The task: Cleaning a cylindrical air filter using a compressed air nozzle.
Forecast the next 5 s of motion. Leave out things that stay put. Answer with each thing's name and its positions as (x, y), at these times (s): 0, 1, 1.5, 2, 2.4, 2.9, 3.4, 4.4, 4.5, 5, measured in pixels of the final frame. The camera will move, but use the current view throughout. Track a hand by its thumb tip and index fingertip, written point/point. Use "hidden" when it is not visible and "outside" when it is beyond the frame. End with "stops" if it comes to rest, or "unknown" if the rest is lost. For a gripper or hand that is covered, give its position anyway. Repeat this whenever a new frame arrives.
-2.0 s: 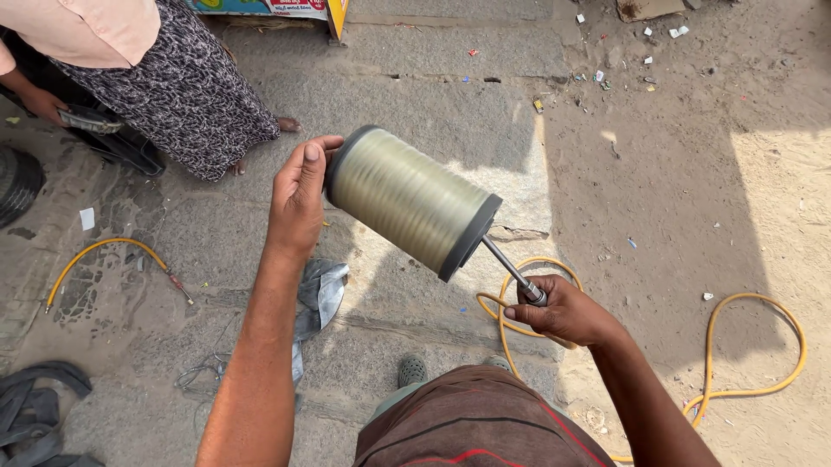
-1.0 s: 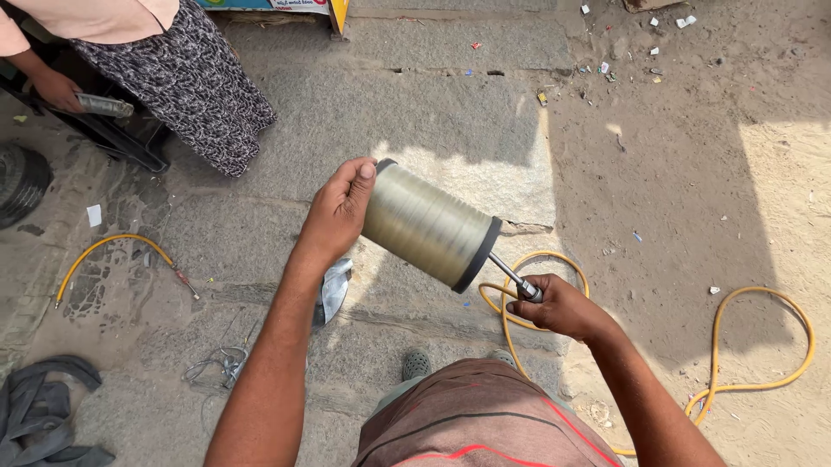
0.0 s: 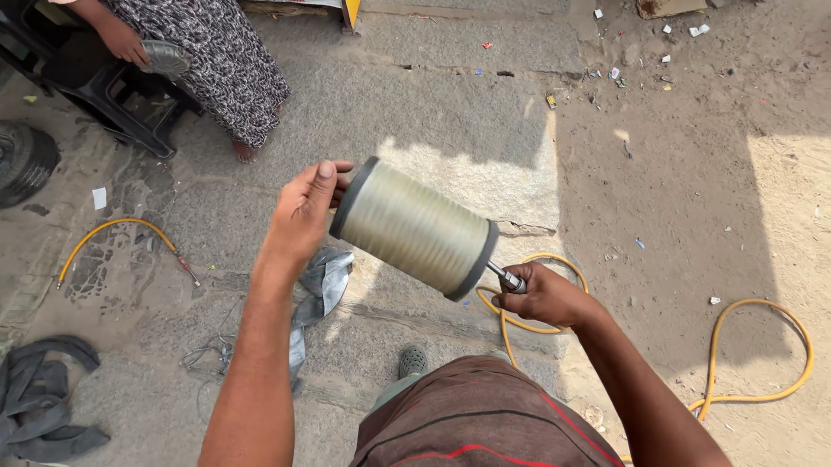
cylindrical yellow mesh air filter: (414, 228) (439, 223) (394, 242) (405, 268) (407, 267) (418, 271) (419, 280) (419, 284) (421, 277) (419, 273)
metal air nozzle on yellow hose: (503, 274) (552, 210) (574, 181) (535, 240) (499, 289) (525, 261) (549, 246) (520, 265) (510, 274) (533, 251)
left hand: (329, 164)/(352, 168) (405, 262)/(431, 208) (348, 220)/(386, 220) (369, 237)/(404, 246) (370, 240)/(401, 247) (381, 251)/(409, 259) (381, 262)/(411, 270) (383, 258)/(412, 266) (381, 259)/(412, 267) (381, 250)/(408, 257)
right hand: (494, 304)/(515, 304) (456, 318)/(467, 320) (550, 211)/(553, 235) (510, 261)/(517, 274) (516, 264)/(523, 277) (536, 258)/(536, 274) (541, 256)/(542, 276) (506, 287)/(519, 301) (522, 269)/(530, 285) (531, 260)/(538, 276)

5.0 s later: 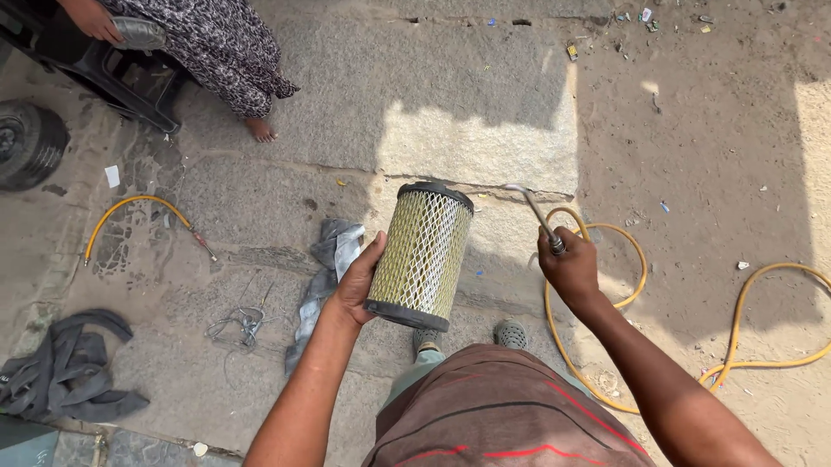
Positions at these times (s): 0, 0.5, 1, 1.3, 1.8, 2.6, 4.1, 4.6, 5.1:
cylindrical yellow mesh air filter: (422, 256) (419, 254) (418, 251) (417, 248) (423, 245) (377, 248) (331, 192) (320, 201) (273, 184)
metal air nozzle on yellow hose: (543, 223) (544, 222) (526, 243) (531, 226) (503, 256) (472, 256) (416, 106) (405, 125) (380, 163)
left hand: (381, 235)/(410, 239) (382, 234)/(412, 239) (382, 230)/(409, 233) (378, 228)/(409, 232) (388, 228)/(415, 230) (334, 241)/(368, 236) (286, 193)/(324, 186) (273, 196)/(309, 188) (278, 179)/(264, 175)
right hand: (541, 233)/(549, 250) (525, 253)/(534, 264) (507, 265)/(529, 273) (512, 251)/(530, 266) (502, 293)/(531, 305) (474, 230)/(493, 237) (418, 149)/(432, 158) (408, 158)/(423, 164) (402, 173)/(419, 175)

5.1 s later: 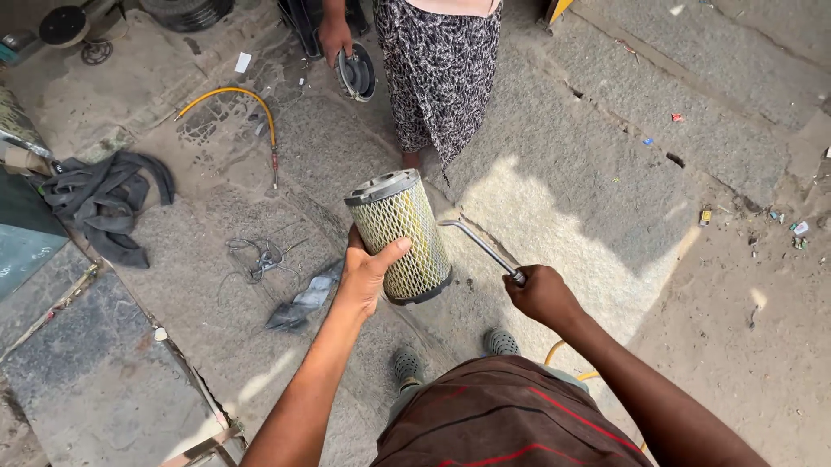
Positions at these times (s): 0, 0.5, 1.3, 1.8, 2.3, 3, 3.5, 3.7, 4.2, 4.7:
cylindrical yellow mesh air filter: (400, 236) (410, 222) (441, 200) (409, 195) (405, 217) (399, 220) (399, 219) (399, 216) (412, 207) (449, 206)
metal air nozzle on yellow hose: (495, 256) (508, 238) (500, 246) (494, 251) (485, 263) (481, 264) (481, 263) (480, 262) (486, 253) (530, 266)
left hand: (409, 243)/(397, 216) (426, 259)/(384, 209) (405, 219)/(341, 151) (368, 139)/(336, 98) (382, 145)/(351, 106) (377, 149)/(352, 118) (374, 144)/(354, 122) (372, 141)/(351, 121) (371, 128)/(361, 124) (375, 130)/(382, 141)
right hand: (508, 280)/(521, 291) (520, 269)/(531, 283) (499, 261)/(494, 270) (509, 259)/(493, 274) (497, 270)/(484, 283) (494, 271)/(481, 286) (493, 269)/(482, 286) (493, 268)/(481, 285) (498, 262)/(488, 278) (544, 276)/(533, 295)

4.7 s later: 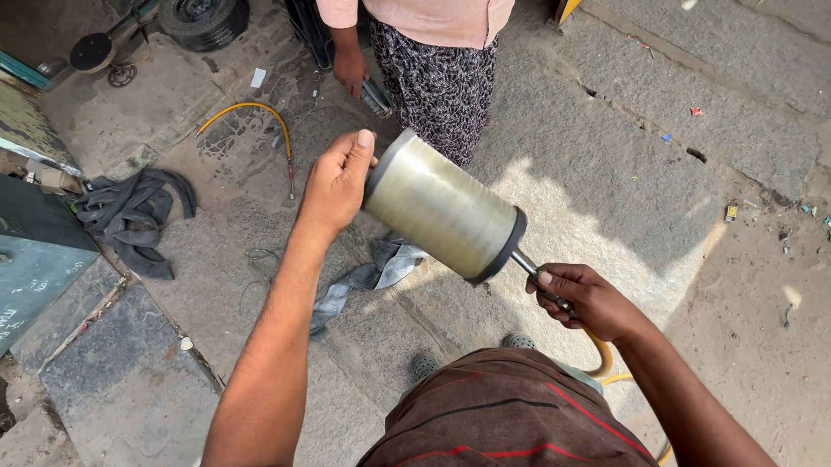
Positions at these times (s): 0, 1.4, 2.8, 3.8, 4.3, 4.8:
cylindrical yellow mesh air filter: (443, 208) (440, 213) (428, 209) (446, 221) (462, 238) (449, 242)
metal air nozzle on yellow hose: (527, 265) (529, 273) (529, 281) (522, 284) (545, 301) (529, 299)
left hand: (367, 136)/(377, 147) (362, 151)/(382, 148) (342, 141)/(363, 133) (375, 135)/(383, 132) (374, 151)/(394, 142) (320, 214)/(409, 160)
right hand: (541, 274)/(531, 294) (545, 282)/(535, 302) (549, 291)/(537, 311) (524, 272)/(520, 295) (536, 284)/(529, 307) (511, 293)/(507, 300)

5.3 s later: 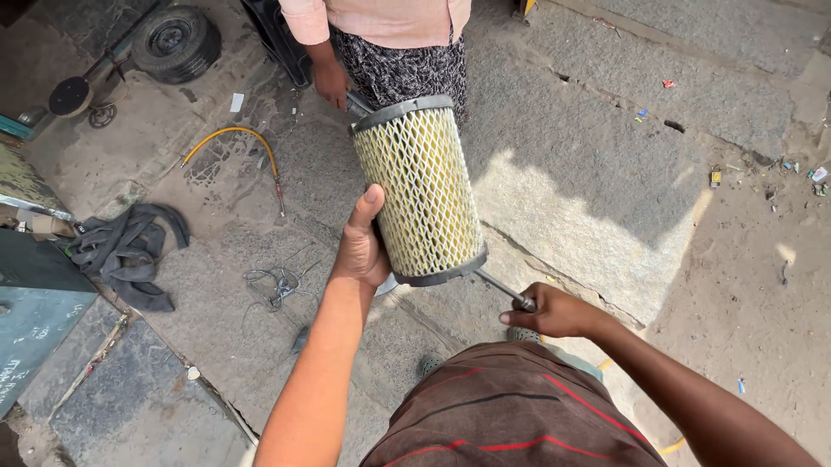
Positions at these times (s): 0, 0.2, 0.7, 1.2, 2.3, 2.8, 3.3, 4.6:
cylindrical yellow mesh air filter: (419, 191) (417, 235) (423, 273) (421, 270) (421, 262) (422, 253) (422, 250) (421, 265)
metal air nozzle on yellow hose: (501, 287) (637, 197) (550, 232) (521, 257) (515, 272) (497, 299) (522, 256) (517, 254)
left hand: (373, 192)/(407, 179) (371, 217)/(406, 216) (381, 234)/(429, 243) (385, 240)/(420, 246) (387, 235)/(421, 241) (387, 222)/(420, 231) (385, 220)/(421, 232) (392, 229)/(422, 242)
right hand: (502, 322)/(529, 329) (587, 235)/(592, 260) (543, 237)/(543, 257) (524, 263)/(534, 273) (517, 272)/(529, 285) (503, 292)/(524, 304) (521, 264)/(531, 276) (517, 271)/(526, 288)

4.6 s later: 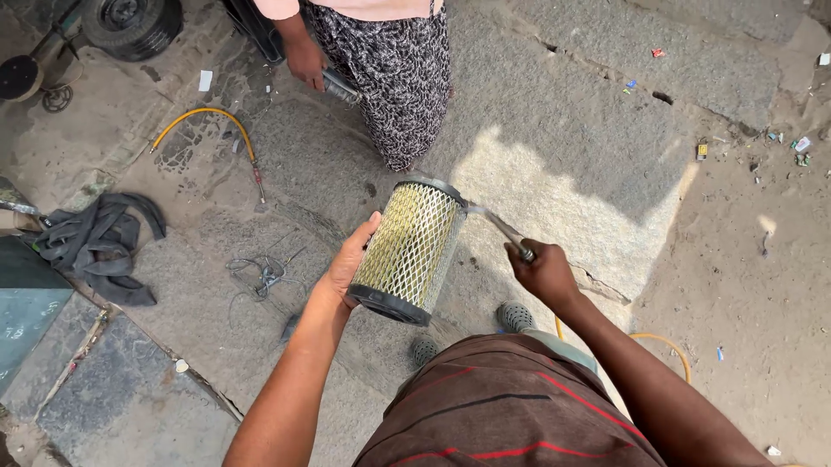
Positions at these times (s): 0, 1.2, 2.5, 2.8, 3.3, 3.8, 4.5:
cylindrical yellow mesh air filter: (408, 250) (380, 208) (372, 208) (377, 191) (369, 193) (326, 185) (398, 192)
metal air nozzle on yellow hose: (506, 232) (495, 225) (474, 216) (496, 201) (487, 209) (474, 218) (466, 238)
left hand: (375, 215)/(408, 226) (406, 235)/(338, 169) (406, 236)/(361, 164) (411, 228)/(366, 158) (321, 176)/(349, 175) (278, 195)/(310, 189) (370, 197)/(306, 157)
right hand: (507, 250)/(516, 266) (507, 255)/(523, 267) (499, 241)/(509, 247) (518, 231)/(533, 244) (502, 236)/(516, 251) (485, 245)/(504, 261) (450, 251)/(455, 230)

